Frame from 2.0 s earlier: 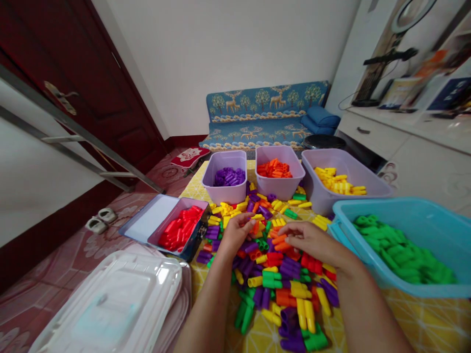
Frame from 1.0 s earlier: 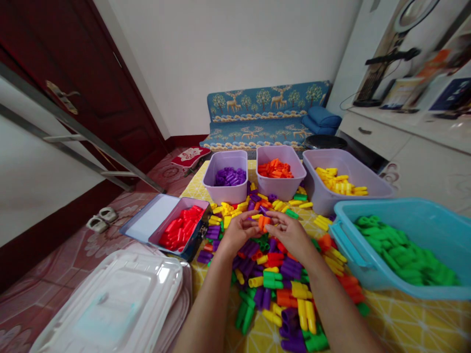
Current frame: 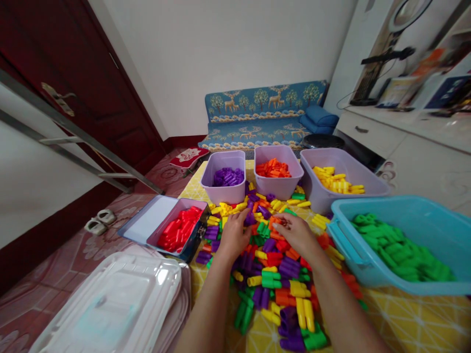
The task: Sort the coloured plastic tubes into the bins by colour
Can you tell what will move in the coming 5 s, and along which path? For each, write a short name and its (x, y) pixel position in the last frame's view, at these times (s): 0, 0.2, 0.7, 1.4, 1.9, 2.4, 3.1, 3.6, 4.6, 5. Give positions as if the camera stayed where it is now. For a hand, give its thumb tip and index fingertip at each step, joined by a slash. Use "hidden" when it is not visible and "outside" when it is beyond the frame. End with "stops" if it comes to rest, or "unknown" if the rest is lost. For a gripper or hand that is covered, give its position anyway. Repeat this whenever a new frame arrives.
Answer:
bunch of purple tubes: hidden (250, 217) (254, 228) (257, 222) (257, 224) (229, 178) hidden hidden hidden hidden
bunch of purple tubes: hidden hidden hidden (263, 236) (269, 234) (267, 234) (263, 224) (233, 180) hidden hidden
left hand: (248, 228)/(249, 208) (251, 232)/(250, 207) (250, 234)/(257, 220) (263, 223)/(265, 230) (262, 226)/(263, 228) (236, 183)/(233, 183) (267, 232)/(265, 217) (237, 186)/(233, 179) (260, 239)/(258, 216) (227, 284)/(218, 254)
right hand: (274, 224)/(272, 217) (278, 229)/(276, 221) (287, 266)/(275, 245) (260, 228)/(259, 213) (268, 223)/(267, 218) (267, 226)/(266, 223) (268, 223)/(268, 218) (269, 222)/(269, 219) (264, 222)/(261, 208) (331, 308)/(334, 269)

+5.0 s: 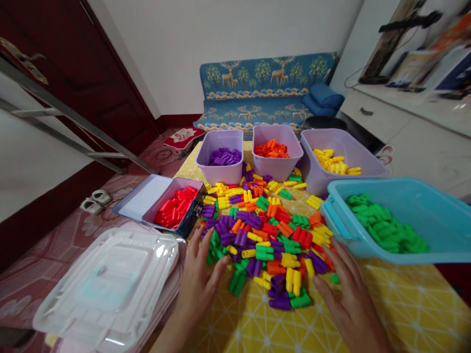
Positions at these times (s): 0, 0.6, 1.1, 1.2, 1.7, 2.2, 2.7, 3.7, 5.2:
pile of mixed coloured tubes: (268, 239) (264, 235) (268, 230) (269, 228) (263, 235) (262, 224) (264, 221) (262, 231) (262, 231)
green tube piece: hidden hidden hidden hidden hidden hidden hidden (270, 212) (361, 192)
left hand: (221, 256)/(214, 230) (250, 282)/(238, 234) (268, 249)/(257, 207) (274, 241)/(263, 202) (230, 240)/(218, 215) (261, 246)/(250, 218) (258, 213)/(253, 201) (261, 216)/(254, 201) (251, 208)/(247, 194)
right hand: (317, 275)/(323, 243) (292, 246)/(301, 222) (285, 210)/(293, 198) (279, 209)/(285, 196) (289, 285)/(299, 240) (271, 249)/(281, 220) (276, 206)/(275, 197) (270, 216)/(275, 201) (365, 191)/(349, 185)

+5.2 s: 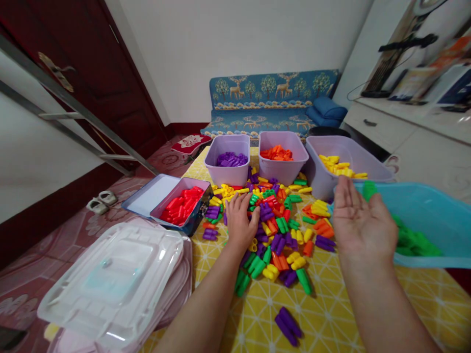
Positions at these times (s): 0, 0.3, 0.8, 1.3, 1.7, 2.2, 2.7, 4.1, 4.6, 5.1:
bunch of red tubes: (271, 203) (271, 203) (266, 202) (261, 201) (268, 206) (262, 205) (200, 186) hidden hidden hidden
bunch of green tubes: hidden hidden hidden hidden hidden (247, 197) (247, 197) (256, 200) (250, 204) (249, 202)
left hand: (257, 208)/(253, 194) (259, 210)/(257, 205) (261, 212)/(259, 200) (258, 208)/(258, 203) (255, 209)/(259, 205) (260, 209)/(259, 203) (204, 192)/(196, 187) (257, 210)/(255, 197) (253, 206)/(252, 202) (249, 204)/(248, 199)
right hand: (373, 190)/(356, 185) (284, 200)/(284, 191) (270, 204)/(271, 201) (265, 204)/(266, 200) (274, 206)/(273, 202) (268, 202)/(267, 202) (277, 198)/(274, 201) (265, 210)/(260, 198) (277, 199)/(274, 198) (278, 212)/(271, 204)

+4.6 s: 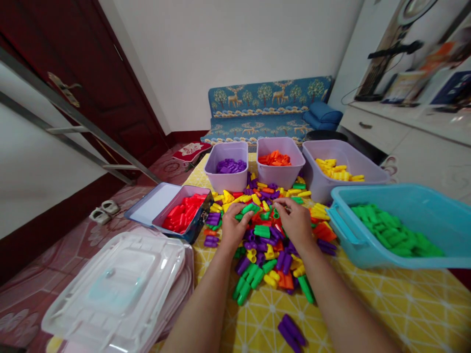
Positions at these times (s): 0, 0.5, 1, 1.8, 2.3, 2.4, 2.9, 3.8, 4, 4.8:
bunch of green tubes: (249, 210) (249, 209) (249, 209) (252, 210) (271, 198) (299, 182) hidden hidden hidden hidden
green tube piece: (262, 231) (262, 231) (262, 231) (262, 231) (262, 231) (262, 231) (262, 231) (342, 179) (395, 195) hidden
left hand: (252, 212)/(251, 208) (249, 210)/(247, 205) (249, 210)/(248, 206) (250, 211)/(251, 206) (252, 213)/(255, 212) (252, 212)/(254, 212) (244, 208)/(251, 204) (252, 219)/(249, 206) (248, 219)/(251, 204) (253, 216)/(254, 201)
right hand: (276, 204)/(273, 203) (278, 218)/(271, 209) (276, 211)/(276, 204) (258, 213)/(258, 203) (275, 201)/(277, 200) (299, 190)/(301, 189) (277, 212)/(275, 201) (333, 187)/(337, 186) (384, 195)/(374, 190) (268, 220)/(263, 214)

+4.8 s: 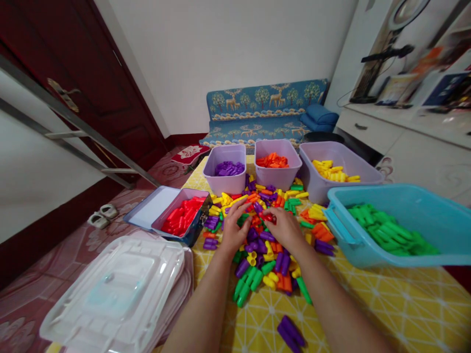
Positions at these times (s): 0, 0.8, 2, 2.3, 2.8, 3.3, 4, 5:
red tube piece: (269, 218) (192, 202) hidden hidden hidden hidden hidden hidden
bunch of purple tubes: hidden (259, 210) (263, 212) (260, 208) (256, 210) (247, 213) hidden hidden
left hand: (251, 217)/(253, 203) (192, 200)/(196, 199) (239, 210)/(242, 204) (243, 210)/(247, 206) (253, 215)/(252, 212) (246, 210)/(247, 207) (247, 188)/(242, 174) (256, 218)/(259, 210)
right hand: (267, 221)/(262, 215) (266, 210)/(266, 209) (261, 218)/(259, 208) (260, 210)/(262, 200) (258, 216)/(255, 203) (274, 212)/(273, 205) (271, 212)/(268, 209) (261, 215)/(260, 211)

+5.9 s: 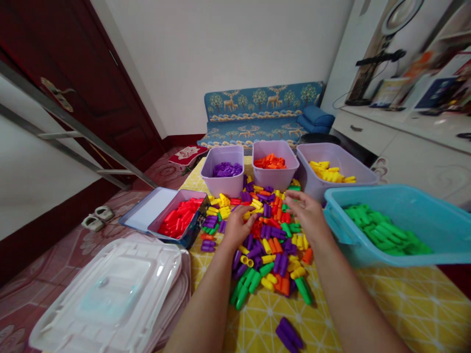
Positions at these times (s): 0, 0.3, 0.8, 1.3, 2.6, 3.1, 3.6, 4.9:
purple tube piece: hidden hidden hidden hidden hidden (245, 205) (233, 163) hidden
left hand: (256, 215)/(256, 210) (261, 222)/(259, 210) (256, 227)/(261, 206) (252, 211)/(254, 202) (250, 224)/(259, 210) (248, 210)/(250, 204) (238, 168)/(228, 148) (257, 211)/(259, 207)
right hand: (287, 199)/(287, 192) (278, 215)/(280, 201) (272, 220)/(272, 201) (266, 221)/(264, 203) (271, 220)/(258, 213) (264, 215)/(260, 210) (265, 214)/(261, 211) (268, 211)/(269, 207)

